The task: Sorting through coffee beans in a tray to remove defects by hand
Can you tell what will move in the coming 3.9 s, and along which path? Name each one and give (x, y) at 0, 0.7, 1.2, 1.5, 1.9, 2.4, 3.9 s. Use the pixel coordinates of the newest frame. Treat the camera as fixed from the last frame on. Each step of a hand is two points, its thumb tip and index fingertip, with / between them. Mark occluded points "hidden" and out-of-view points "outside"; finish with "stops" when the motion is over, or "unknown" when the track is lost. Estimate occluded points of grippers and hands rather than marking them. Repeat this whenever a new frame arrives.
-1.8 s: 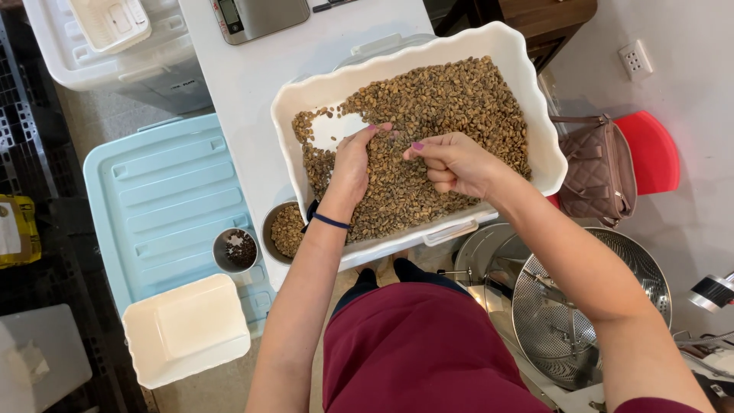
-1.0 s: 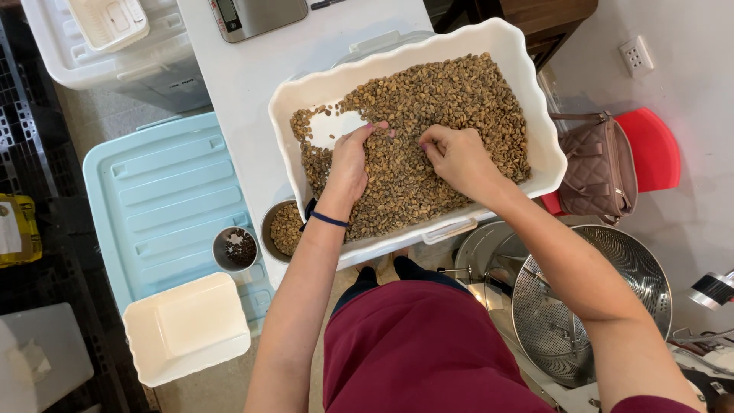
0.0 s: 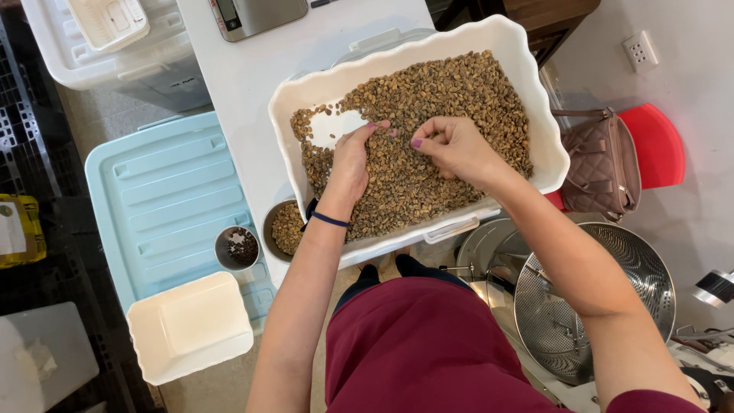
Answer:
left hand: (368, 129)/(385, 124) (416, 140)/(421, 128) (435, 172)/(427, 140) (432, 168)/(424, 141) (405, 137)/(404, 125) (337, 156)/(346, 148) (381, 228)/(350, 173)
right hand: (417, 143)/(412, 147) (466, 155)/(455, 153) (444, 163)/(434, 158) (443, 159)/(437, 159) (467, 151)/(456, 151) (405, 201)/(401, 217) (346, 304)/(338, 298)

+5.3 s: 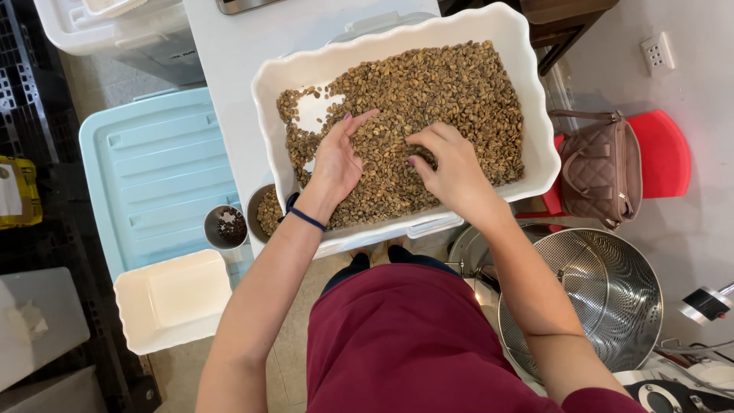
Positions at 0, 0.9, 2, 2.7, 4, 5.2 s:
left hand: (352, 114)/(377, 104) (343, 124)/(367, 116) (346, 122)/(371, 116) (348, 122)/(373, 114) (349, 124)/(371, 116) (348, 123)/(367, 116)
right hand: (414, 159)/(406, 143) (417, 149)/(412, 147) (378, 168)/(380, 170) (371, 186)/(367, 184) (384, 156)/(372, 153) (395, 172)/(380, 174)

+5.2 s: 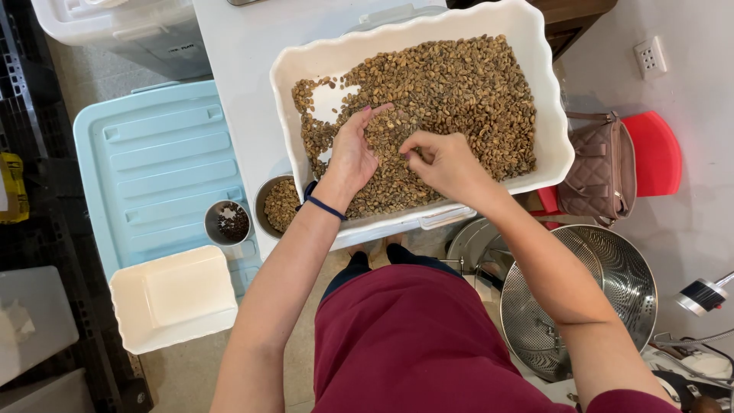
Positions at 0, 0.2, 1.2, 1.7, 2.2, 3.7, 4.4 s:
right hand: (415, 159)/(400, 161) (403, 166)/(392, 162) (418, 144)/(413, 152) (429, 142)/(415, 152) (383, 133)/(374, 130) (430, 124)/(417, 119) (418, 123)/(411, 126)

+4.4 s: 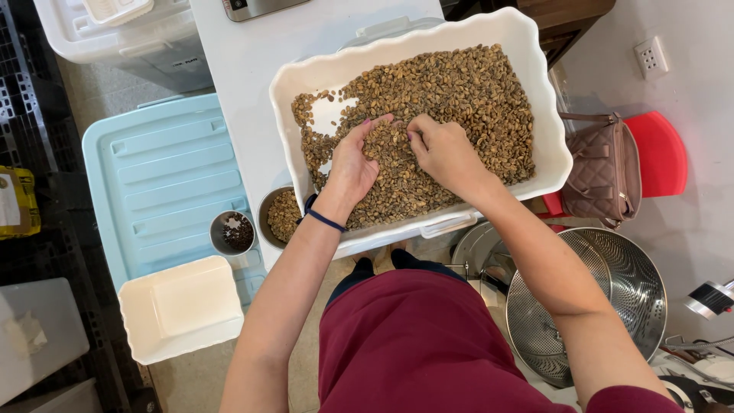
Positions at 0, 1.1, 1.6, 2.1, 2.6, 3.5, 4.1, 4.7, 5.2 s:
left hand: (369, 124)/(381, 116) (372, 121)/(372, 106) (394, 123)/(400, 109) (387, 120)/(399, 107) (387, 117)/(400, 107) (386, 122)/(406, 115) stops
right hand: (415, 135)/(408, 138) (462, 138)/(447, 142) (448, 158)/(435, 150) (432, 150)/(429, 152) (439, 140)/(434, 146) (431, 154)/(416, 147) (432, 146)/(426, 150) (446, 143)/(429, 155) (395, 163)/(389, 163)

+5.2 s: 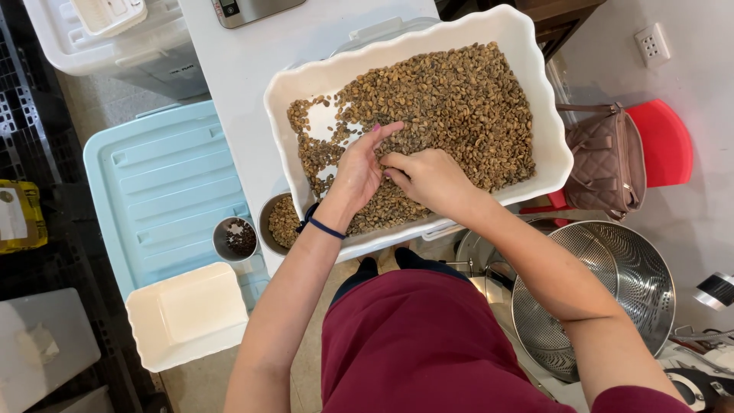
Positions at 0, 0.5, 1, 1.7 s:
right hand: (391, 169)/(385, 168) (394, 164)/(387, 164) (413, 158)/(395, 169) (387, 174)/(386, 172)

